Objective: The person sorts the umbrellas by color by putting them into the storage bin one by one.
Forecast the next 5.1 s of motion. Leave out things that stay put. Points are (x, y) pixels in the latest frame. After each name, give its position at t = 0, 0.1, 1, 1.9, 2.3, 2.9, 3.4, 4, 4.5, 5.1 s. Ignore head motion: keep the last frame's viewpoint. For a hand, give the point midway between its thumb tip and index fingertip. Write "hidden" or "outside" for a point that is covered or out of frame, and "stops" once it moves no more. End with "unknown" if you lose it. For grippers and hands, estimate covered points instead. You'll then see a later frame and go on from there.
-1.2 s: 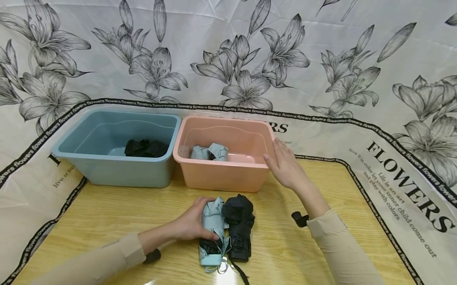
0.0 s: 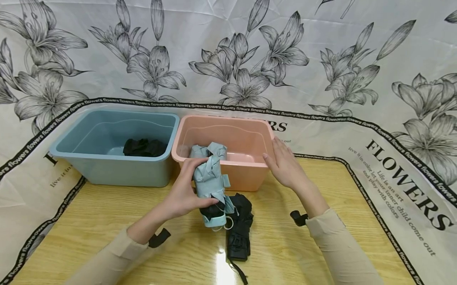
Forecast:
light blue folded umbrella: (211, 190) (213, 180) (229, 131) (236, 148) (232, 152) stops
left hand: (221, 179) (222, 172) (236, 119) (245, 143) (240, 152) (250, 143) (252, 144) (257, 195) (256, 212) (254, 215)

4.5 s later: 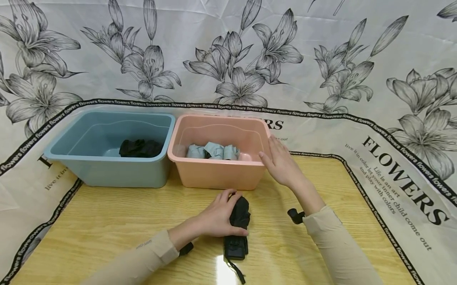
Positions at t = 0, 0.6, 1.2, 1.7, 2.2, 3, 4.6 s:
black folded umbrella: (238, 225) (237, 226) (235, 224) (228, 211) (204, 185) (127, 123) hidden
left hand: (252, 210) (251, 213) (251, 211) (242, 198) (215, 172) (134, 111) unknown

